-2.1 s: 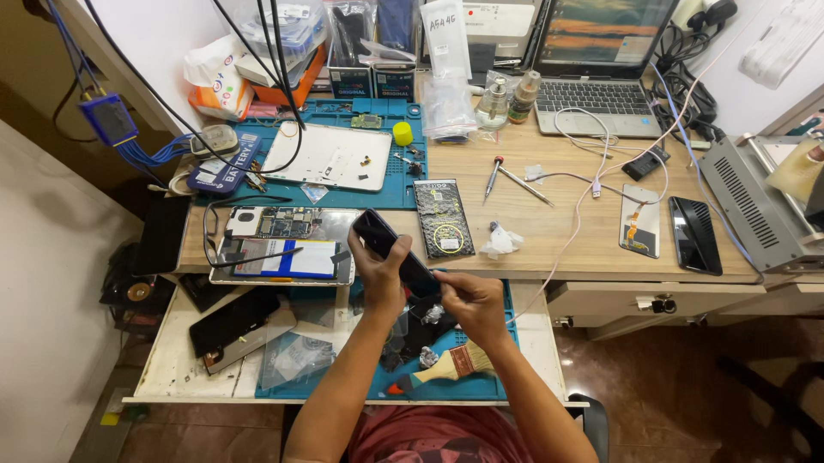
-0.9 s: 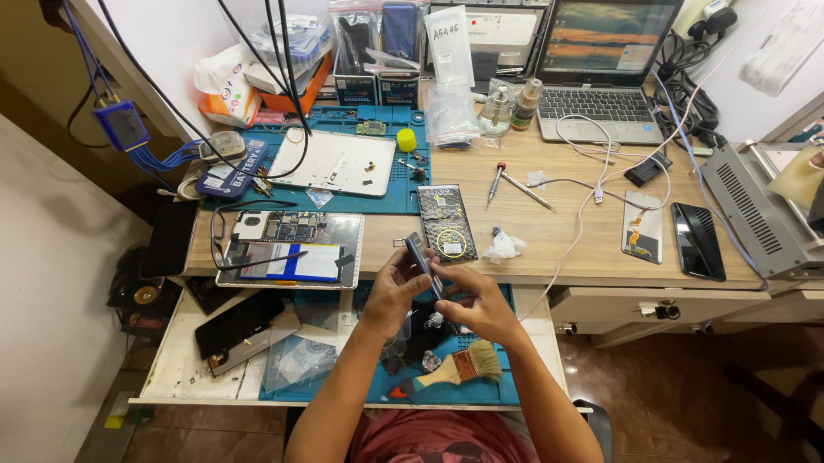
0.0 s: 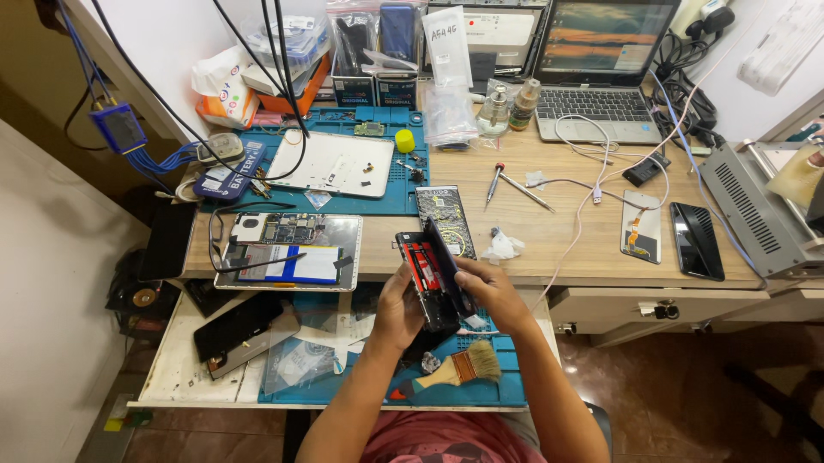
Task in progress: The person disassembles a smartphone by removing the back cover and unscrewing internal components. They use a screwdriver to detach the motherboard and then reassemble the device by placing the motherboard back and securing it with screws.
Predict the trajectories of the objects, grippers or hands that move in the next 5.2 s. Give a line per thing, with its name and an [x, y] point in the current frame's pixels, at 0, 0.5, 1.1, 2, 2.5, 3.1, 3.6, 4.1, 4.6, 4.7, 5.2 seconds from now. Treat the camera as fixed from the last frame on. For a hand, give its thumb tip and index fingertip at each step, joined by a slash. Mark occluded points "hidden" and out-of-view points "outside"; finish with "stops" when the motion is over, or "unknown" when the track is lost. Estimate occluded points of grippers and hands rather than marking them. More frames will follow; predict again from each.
smartphone with red battery: [426, 279] [411, 281] [408, 278] [363, 284] [364, 291] [376, 294] [369, 296] [361, 299] [364, 297] [375, 294] [423, 298]
blue phone back cover: [448, 266] [451, 263] [454, 261] [532, 240] stops
flat black patterned box: [445, 220] [445, 220] [445, 220] [445, 220] [445, 220] [445, 220] [439, 235] [435, 247] [440, 251] [442, 250] [441, 245]
left hand: [412, 270]/[427, 261] [385, 271]/[412, 263] [380, 271]/[405, 260] [324, 281]/[358, 258] [325, 284]/[363, 264] [340, 284]/[374, 267] [332, 287]/[368, 268] [325, 290]/[359, 266] [332, 289]/[364, 265] [344, 281]/[380, 263] [414, 232]/[453, 276]
right hand: [456, 281]/[444, 261] [470, 271]/[452, 265] [471, 269]/[465, 254] [447, 267]/[446, 251] [414, 286]/[412, 289] [456, 280]/[460, 252] [420, 288]/[417, 281] [457, 280]/[428, 252] [430, 281]/[437, 261] [433, 281]/[433, 258] [458, 321]/[432, 286]

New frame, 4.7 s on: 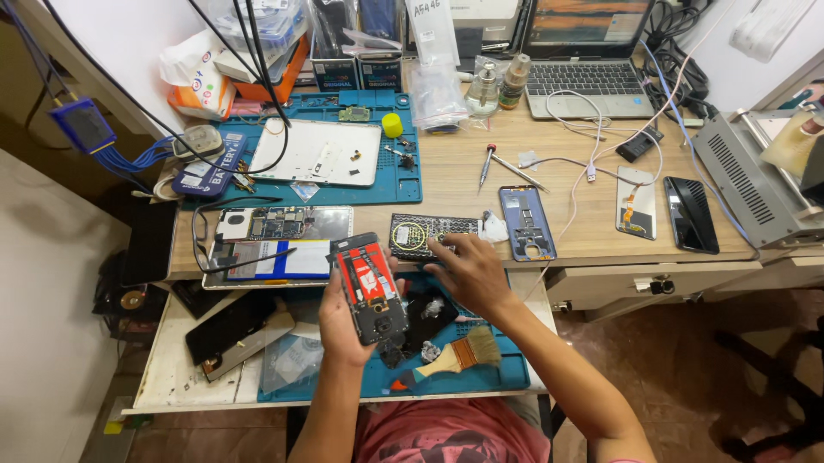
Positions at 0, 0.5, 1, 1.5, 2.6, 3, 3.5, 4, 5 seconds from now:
smartphone with red battery: [369, 288] [419, 290] [449, 254] [433, 233] [428, 234] stops
red-capped precision screwdriver: [485, 166] [485, 166] [485, 166] [485, 166] [463, 179] [437, 212] [438, 221] [442, 226] [456, 207]
left hand: [336, 277]/[373, 256] [407, 222]/[449, 266] [381, 204]/[415, 223] [421, 259]/[382, 220] [411, 265]/[387, 224] [411, 265]/[407, 242] [413, 264]/[409, 238] [413, 266]/[412, 246] [408, 258]/[405, 249]
right hand: [429, 271]/[427, 248] [456, 310]/[428, 277] [475, 285]/[452, 238] [449, 264]/[432, 218] [455, 193]/[456, 181] [433, 231]/[440, 200] [437, 236]/[437, 216] [441, 237]/[440, 225] [458, 218]/[458, 205]

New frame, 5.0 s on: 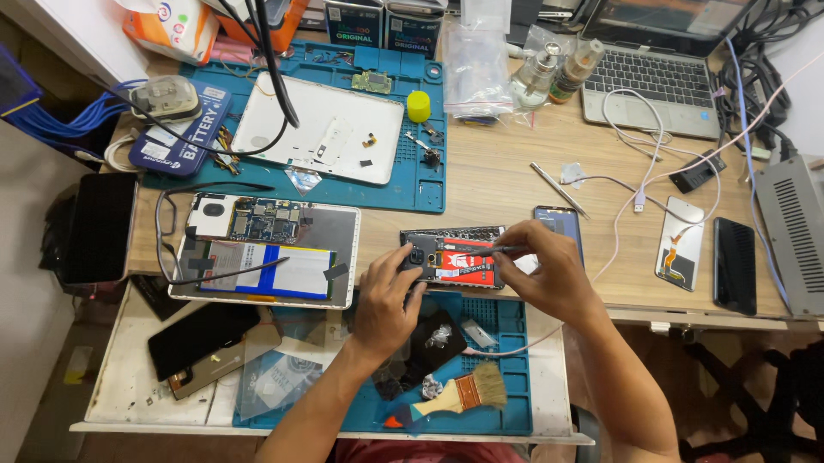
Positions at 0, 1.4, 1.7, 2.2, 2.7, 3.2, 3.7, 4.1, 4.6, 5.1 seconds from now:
red-capped precision screwdriver: [496, 250] [446, 271] [440, 275] [441, 275] [446, 275] [446, 278] [448, 276] [450, 275] [444, 274] [443, 280]
right hand: [497, 264]/[501, 250] [458, 290]/[456, 293] [446, 278]/[433, 276] [441, 281]/[436, 255] [446, 293]/[430, 253] [450, 295]/[427, 264] [449, 293]/[434, 258] [458, 285]/[442, 265] [446, 285]/[445, 278] [437, 287]/[443, 286]

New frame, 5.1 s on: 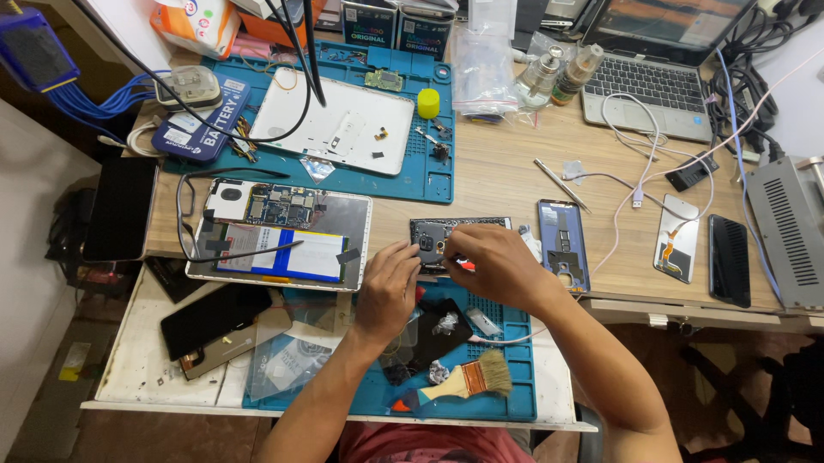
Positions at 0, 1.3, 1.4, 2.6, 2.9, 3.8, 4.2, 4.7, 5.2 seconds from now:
red-capped precision screwdriver: [455, 260] [434, 258] [432, 258] [436, 255] [437, 256] [448, 253] [453, 244] [455, 245] [434, 241]
right hand: [448, 268]/[454, 266] [434, 265]/[425, 252] [430, 276]/[421, 249] [444, 268]/[431, 246] [435, 276]/[432, 245] [455, 265]/[451, 252] [459, 257]/[454, 243] [452, 256]/[454, 255] [436, 253]/[429, 250]

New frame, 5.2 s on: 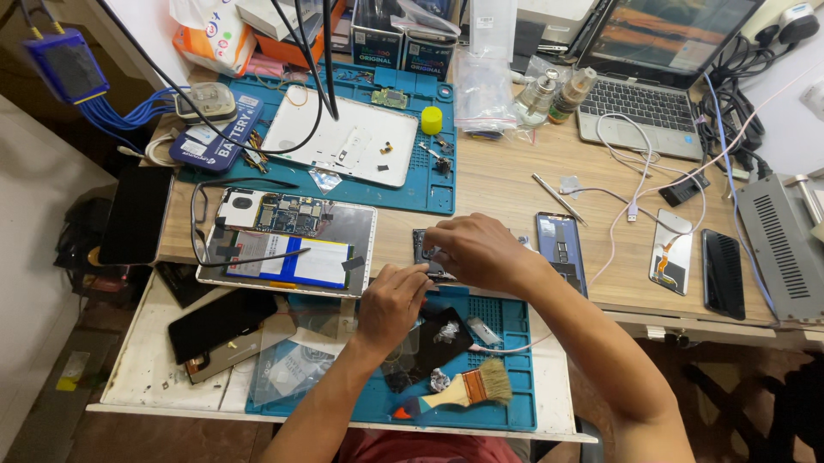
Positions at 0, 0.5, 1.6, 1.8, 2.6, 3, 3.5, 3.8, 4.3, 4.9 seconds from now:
red-capped precision screwdriver: [436, 248] [437, 248] [445, 248] [444, 249] [448, 249] [454, 250] [544, 244] [603, 257] [621, 253] [625, 253]
left hand: [434, 287]/[428, 287] [433, 286]/[429, 287] [434, 286]/[430, 287] [435, 286]/[429, 287] [435, 286]/[430, 289] [436, 285]/[431, 289] [478, 255]/[477, 260] [548, 243]/[548, 247] [576, 249]/[572, 244] [554, 233]/[559, 225]
right hand: [438, 259]/[431, 257] [442, 261]/[431, 242] [446, 261]/[441, 246] [444, 268]/[440, 242] [451, 263]/[447, 251] [456, 265]/[452, 254] [546, 258]/[551, 247] [600, 268]/[608, 262] [621, 265]/[630, 261] [625, 264]/[633, 261]

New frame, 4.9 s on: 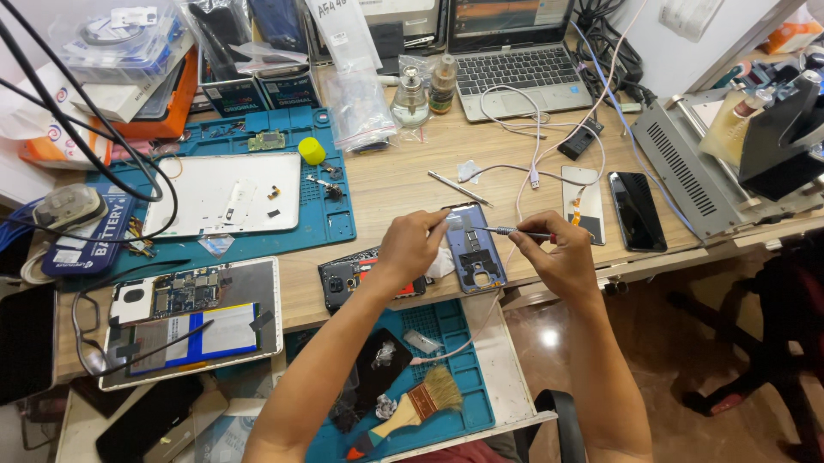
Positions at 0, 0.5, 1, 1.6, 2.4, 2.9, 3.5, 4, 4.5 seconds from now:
red-capped precision screwdriver: [510, 231] [384, 262] [357, 256] [335, 252] [338, 250] [341, 249] [341, 254] stops
left hand: [446, 230]/[451, 220] [353, 302]/[333, 271] [345, 303]/[322, 265] [346, 303]/[322, 266] [345, 304]/[312, 265] [345, 303]/[311, 265] [345, 303]/[312, 267] [337, 299]/[309, 267] [325, 294]/[316, 274]
right hand: [514, 242]/[519, 237] [387, 269]/[381, 264] [360, 267]/[361, 262] [336, 265]/[328, 255] [334, 260]/[325, 237] [334, 267]/[317, 230] [345, 259]/[330, 243] [351, 261]/[337, 253] [342, 266]/[341, 263]

